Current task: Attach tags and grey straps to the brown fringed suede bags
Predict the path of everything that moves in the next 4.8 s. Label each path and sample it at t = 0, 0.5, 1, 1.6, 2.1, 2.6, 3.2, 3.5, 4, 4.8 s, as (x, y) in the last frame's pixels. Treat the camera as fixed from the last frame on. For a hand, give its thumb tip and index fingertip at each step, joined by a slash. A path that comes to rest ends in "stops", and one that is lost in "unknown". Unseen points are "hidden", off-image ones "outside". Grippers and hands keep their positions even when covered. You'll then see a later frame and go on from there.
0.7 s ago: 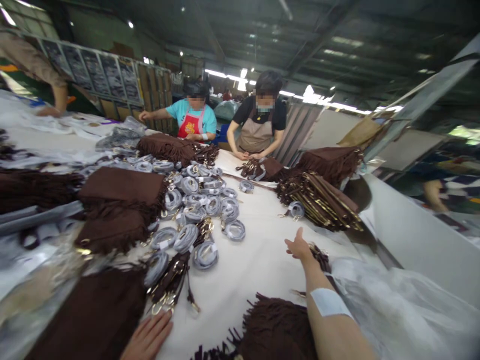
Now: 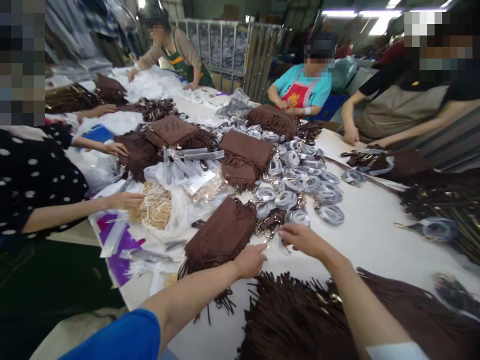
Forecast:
brown fringed suede bag: (221, 238) (216, 249) (217, 255) (223, 257) (211, 257) stops
short grey wrapped strap with tag: hidden (147, 262) (138, 302) (162, 338) (166, 344) (166, 344) (166, 344) (183, 338) (186, 345) (211, 321)
left hand: (257, 263)/(266, 259) (199, 246)/(203, 245) (177, 300)/(188, 294) (181, 267)/(194, 264) (157, 274)/(172, 264) (150, 267)/(161, 265) (154, 268)/(160, 271) (156, 263)/(161, 266) (181, 318)/(191, 322) (185, 300)/(193, 298)
right hand: (278, 234)/(278, 238) (224, 246)/(228, 240) (237, 247)/(240, 235) (211, 290)/(213, 272) (211, 297)/(202, 284) (185, 313)/(184, 305) (172, 291)/(174, 299) (198, 319)/(197, 330) (178, 358)/outside outside/(254, 354)

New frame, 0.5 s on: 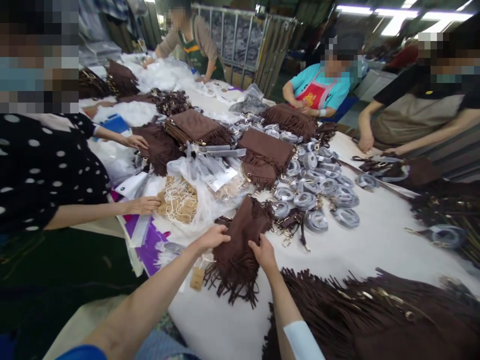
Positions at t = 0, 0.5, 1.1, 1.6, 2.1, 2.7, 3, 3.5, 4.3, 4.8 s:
brown fringed suede bag: (241, 243) (251, 249) (249, 251) (237, 251) stops
short grey wrapped strap with tag: (184, 252) (191, 290) (202, 322) (206, 328) (206, 328) (206, 328) (217, 323) (221, 329) (235, 309) (235, 309)
left hand: (228, 240)/(230, 239) (223, 289)/(228, 284) (212, 258)/(223, 256) (185, 264)/(199, 256) (177, 257)/(188, 256) (183, 258)/(188, 261) (184, 254)/(188, 257) (229, 305)/(233, 309) (226, 290)/(232, 288) (273, 199)/(276, 202)
right hand: (251, 241)/(253, 235) (273, 243)/(272, 232) (240, 282)/(240, 264) (240, 288)/(230, 275) (220, 301)/(216, 294) (210, 281)/(209, 288) (233, 307)/(232, 316) (227, 341)/(220, 350) (315, 355)/(307, 340) (411, 241)/(397, 243)

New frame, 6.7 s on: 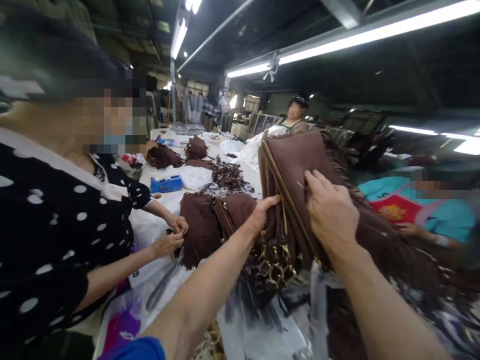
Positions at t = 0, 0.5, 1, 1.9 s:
stack of brown fringed bags: (300, 195) (251, 209) (259, 214) (259, 214)
left hand: (277, 199)/(285, 201) (233, 213)/(233, 212) unknown
right hand: (307, 195)/(302, 179) (266, 219)/(261, 215) unknown

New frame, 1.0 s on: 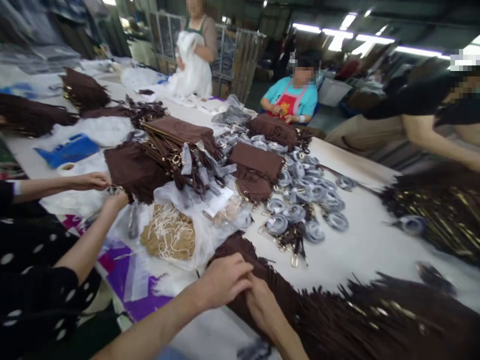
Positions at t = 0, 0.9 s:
short grey wrapped strap with tag: (253, 350) outside
left hand: (246, 281)/(251, 272) outside

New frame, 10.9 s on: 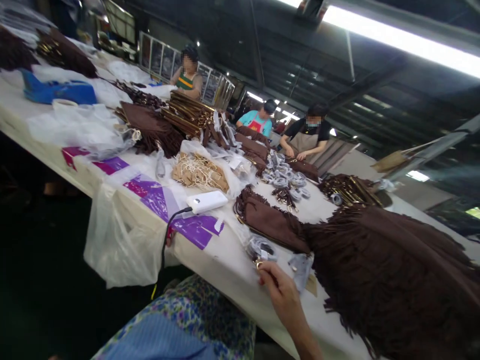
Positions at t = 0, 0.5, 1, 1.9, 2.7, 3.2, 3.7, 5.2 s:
coiled grey strap with gold clasps: (260, 250) (263, 256) (277, 282) (279, 300) (300, 330) (310, 306) (297, 287) (311, 285)
right hand: (263, 272)/(259, 274) (275, 271)/(269, 277) unknown

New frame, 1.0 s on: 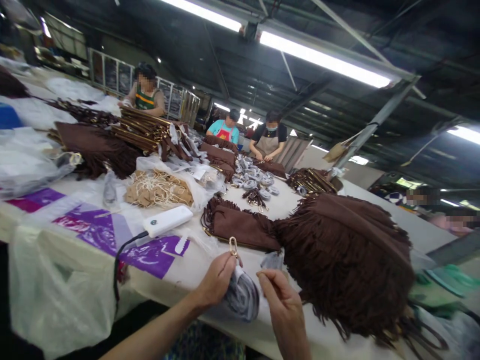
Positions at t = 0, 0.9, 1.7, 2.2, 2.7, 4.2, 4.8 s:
coiled grey strap with gold clasps: (241, 293) (245, 312) (261, 342) (274, 308) (268, 289) (283, 282) (275, 286)
left hand: (235, 256)/(240, 268) (254, 282)/(257, 284) (277, 309)/(267, 322) (238, 238)/(239, 235) (234, 220)/(233, 224) (207, 210)/(210, 211) (248, 212)/(245, 214)

